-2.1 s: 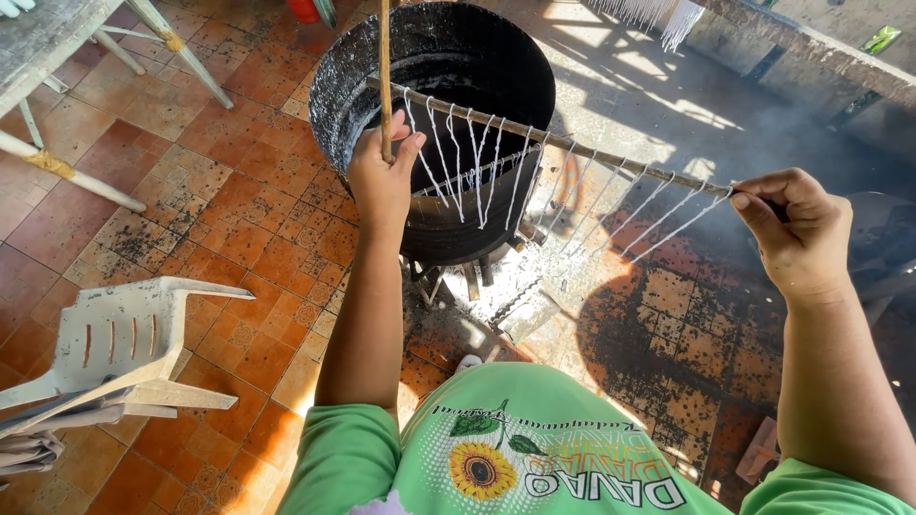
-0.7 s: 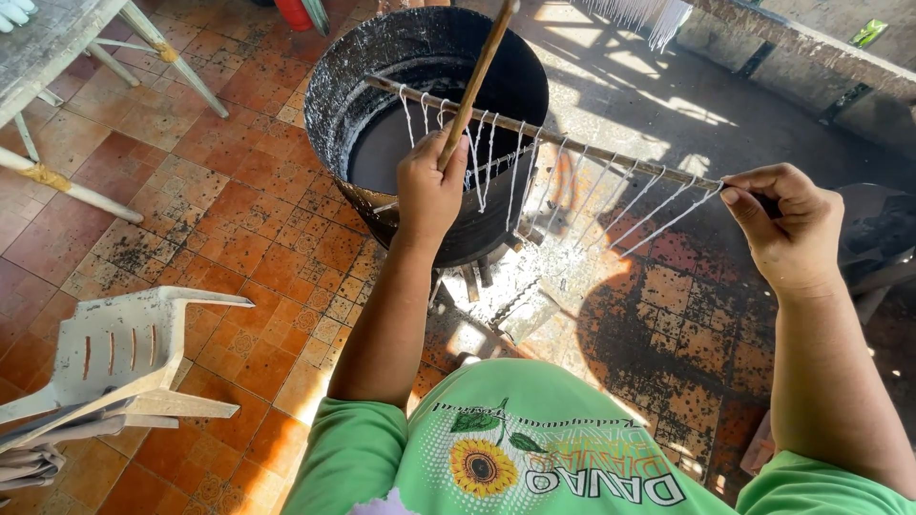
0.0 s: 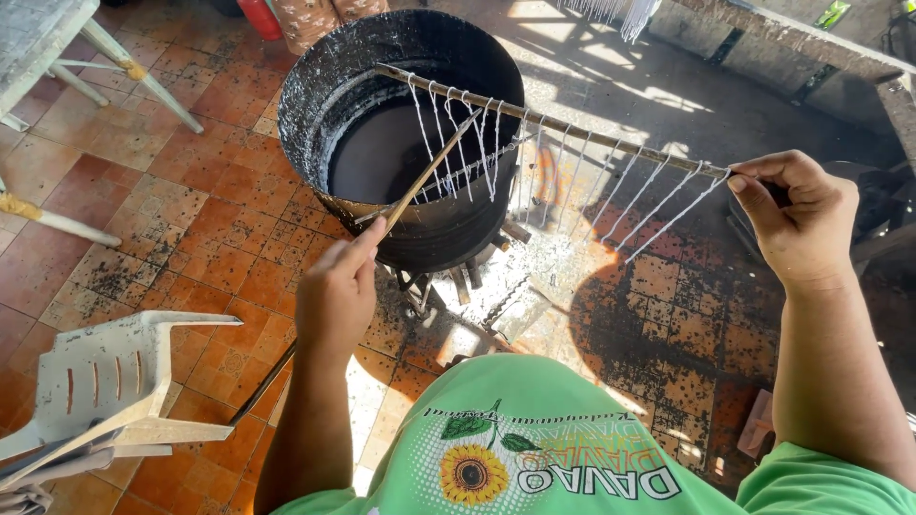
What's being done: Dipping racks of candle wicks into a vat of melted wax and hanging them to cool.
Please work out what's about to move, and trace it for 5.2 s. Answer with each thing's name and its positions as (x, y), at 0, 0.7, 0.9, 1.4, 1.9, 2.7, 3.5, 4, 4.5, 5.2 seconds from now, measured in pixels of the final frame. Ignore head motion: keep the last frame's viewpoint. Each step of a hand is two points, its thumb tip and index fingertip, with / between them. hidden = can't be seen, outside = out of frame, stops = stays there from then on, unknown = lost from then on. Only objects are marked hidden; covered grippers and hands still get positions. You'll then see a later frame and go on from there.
thin wooden stick: (378, 236) (393, 289) (382, 259) (427, 208) (409, 141) (480, 86) (478, 100) (465, 97) (591, 126) (740, 145)
rod strung with white wicks: (552, 124) (578, 96) (582, 100) (589, 106) (587, 115) (583, 138) (594, 130) (604, 133) (690, 158) outside
left hand: (370, 258)/(378, 223) (405, 279)/(421, 257) (393, 266)/(404, 242) (420, 218)/(434, 185) (443, 142)/(441, 144) (476, 87)/(472, 88) (505, 96)/(493, 90) (496, 97)/(489, 88) (597, 124)/(631, 86) (773, 144)/(770, 127)
right hand: (733, 175)/(738, 174) (763, 163)/(769, 166) (765, 167)/(771, 170) (769, 177)/(776, 181) (765, 191)/(771, 193) (752, 218)/(761, 214) (766, 222)/(772, 224) (776, 235)/(777, 237) (853, 285)/(858, 286) outside

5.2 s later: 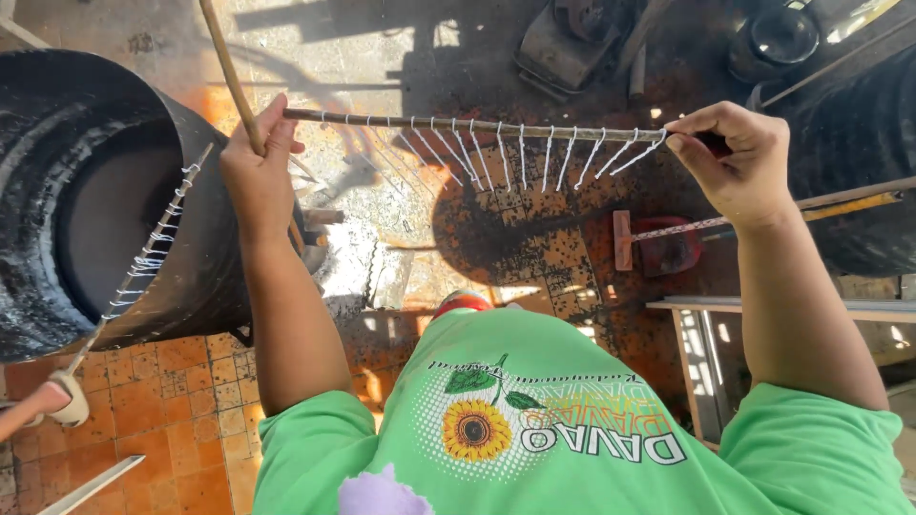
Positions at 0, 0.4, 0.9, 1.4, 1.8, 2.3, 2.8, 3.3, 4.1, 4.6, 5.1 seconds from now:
thin wooden stick: (256, 140) (295, 109) outside outside outside outside outside outside outside outside (369, 99)
rod strung with white wicks: (477, 127) (472, 97) outside outside outside outside outside outside outside stops
left hand: (286, 121)/(279, 98) (332, 106)/(330, 97) outside outside outside outside outside outside outside outside (374, 87)/(385, 101)
right hand: (673, 131)/(675, 134) (623, 74)/(614, 66) outside outside outside outside outside outside outside outside outside

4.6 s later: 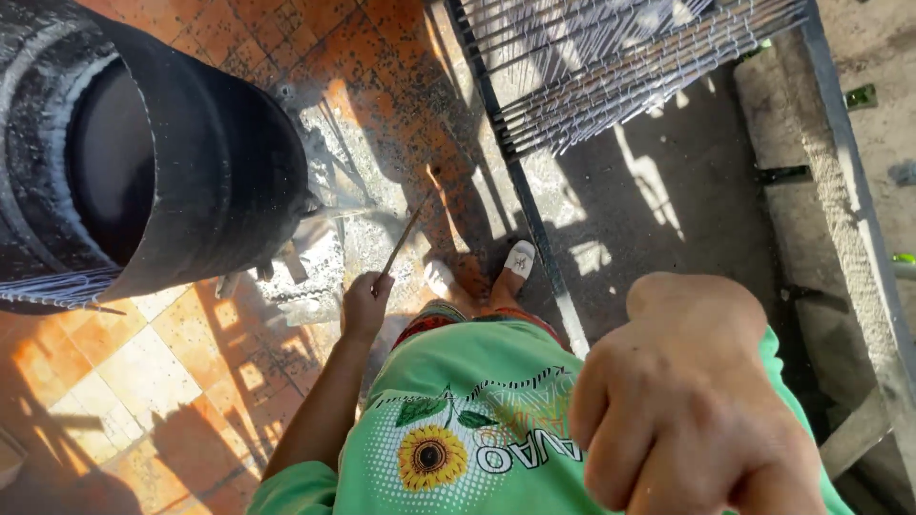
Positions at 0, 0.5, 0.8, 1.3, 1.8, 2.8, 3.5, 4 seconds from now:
thin wooden stick: (381, 279) (306, 373) (311, 382) (318, 376) (326, 394) outside outside outside
rod strung with white wicks: (43, 295) (43, 295) (43, 295) (43, 295) (43, 295) (43, 295) (8, 290) (59, 261)
left hand: (390, 277)/(388, 281) (317, 375)/(316, 384) (323, 389)/(326, 392) (331, 381)/(335, 385) (337, 399)/(341, 402) outside outside/(7, 478) outside
right hand: outside/(747, 484) (558, 291)/(597, 267) (609, 130)/(647, 121) (586, 117)/(636, 95) (499, 141)/(550, 119) outside (14, 391)/outside (16, 342)/outside

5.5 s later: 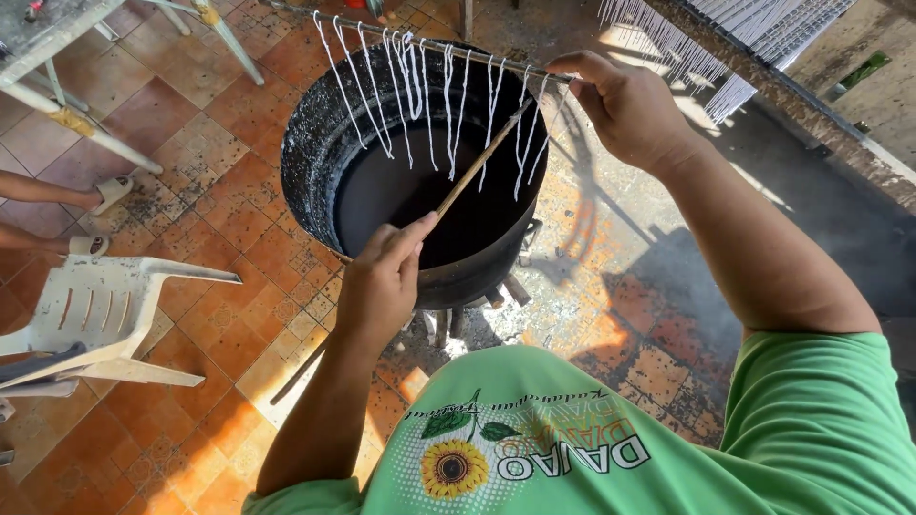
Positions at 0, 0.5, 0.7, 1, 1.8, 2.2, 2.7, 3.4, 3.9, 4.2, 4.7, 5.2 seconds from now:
thin wooden stick: (422, 232) (428, 277) (411, 299) (361, 277) (692, 328) (693, 370) (574, 436) (663, 285) (642, 298) (658, 316) (631, 328) (605, 308)
rod strung with white wicks: (429, 46) (450, 30) (462, 22) (525, 9) (746, 141) (776, 180) (748, 197) (664, 229) (673, 212) (683, 212) (715, 195) (748, 193)
left hand: (413, 247)/(429, 214) (443, 263)/(458, 245) (426, 287)/(446, 267) (360, 293)/(384, 264) (687, 337)/(724, 313) (718, 362)/(740, 346) (605, 420)/(617, 404) (693, 287)/(683, 284) (666, 306)/(669, 303) (690, 310)/(702, 307) (657, 330)/(648, 319) (612, 321)/(619, 308)
right hand: (577, 81)/(554, 67) (595, 72)/(579, 47) (607, 60)/(590, 36) (680, 104)/(666, 86) outside outside outside (894, 360)/(875, 340) (893, 345)/(872, 326) (902, 344)/(880, 324) outside outside

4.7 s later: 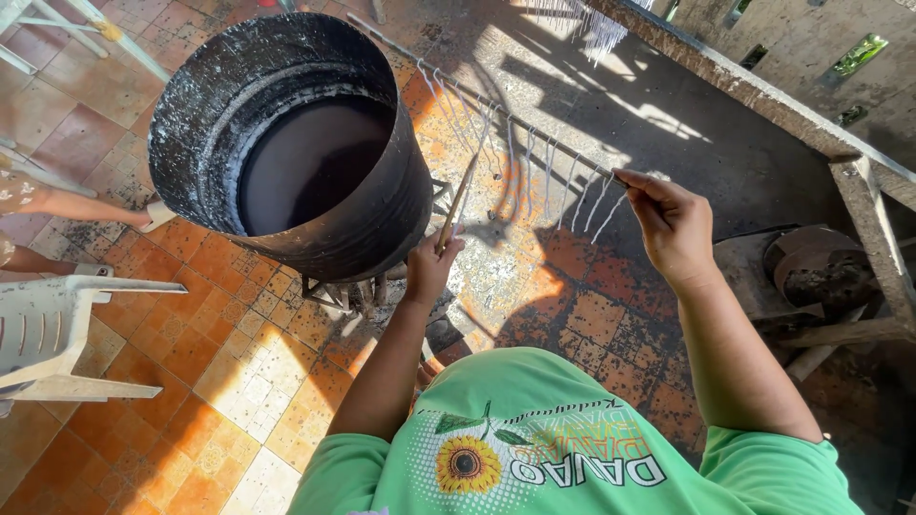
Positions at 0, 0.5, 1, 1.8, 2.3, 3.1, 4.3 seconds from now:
thin wooden stick: (441, 243) (384, 220) (398, 191) (418, 201) (409, 206) (441, 227) (420, 241)
rod strung with white wicks: (487, 103) (510, 96) (506, 128) (495, 153) (497, 155) (485, 159) (459, 181)
left hand: (464, 241)/(457, 233) (390, 231)/(403, 219) (400, 202)/(396, 176) (420, 210)/(418, 196) (414, 214)/(415, 201) (446, 230)/(449, 220) (431, 242)/(429, 232)
right hand: (636, 195)/(620, 181) (675, 181)/(657, 167) (666, 193)/(655, 180) (650, 209)/(637, 197) (650, 211)/(637, 199) (639, 210)/(626, 200) (615, 226)/(599, 214)

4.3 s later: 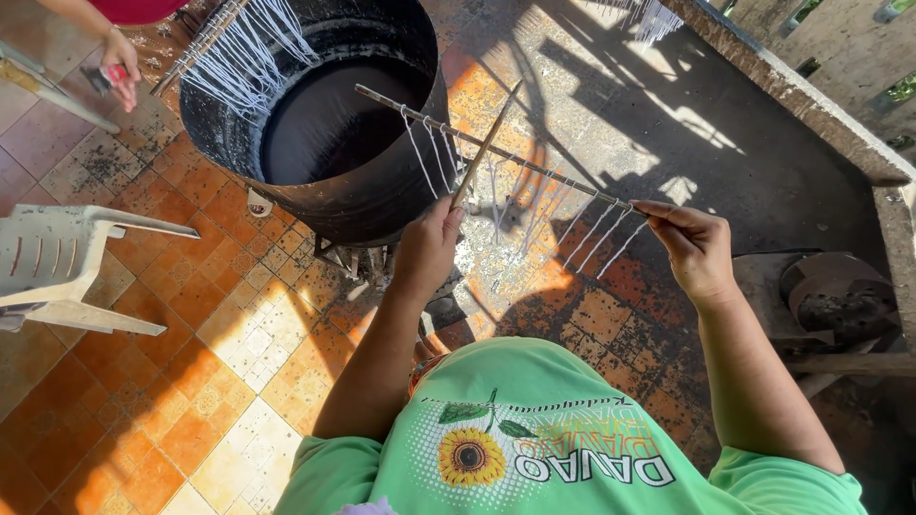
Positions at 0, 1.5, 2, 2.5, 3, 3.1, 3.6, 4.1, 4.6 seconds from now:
thin wooden stick: (451, 207) (343, 340) (336, 266) (306, 286) (307, 304) (313, 305) (304, 306) (326, 303) (271, 355)
rod strung with white wicks: (498, 152) (511, 128) (438, 150) (387, 164) (371, 172) (369, 171) (364, 164) (350, 143) (354, 133)
left hand: (463, 209)/(460, 200) (385, 309)/(396, 294) (342, 266)/(349, 230) (310, 290)/(317, 252) (313, 311)/(320, 272) (319, 315)/(327, 276) (310, 312)/(320, 276) (338, 297)/(350, 267) (295, 345)/(315, 330)
right hand: (652, 217)/(637, 203) (663, 205)/(647, 190) (593, 231)/(577, 215) (546, 243)/(531, 229) (534, 253)/(519, 237) (531, 253)/(517, 237) (521, 246)/(507, 228) (515, 235)/(500, 217) (508, 225)/(493, 207)

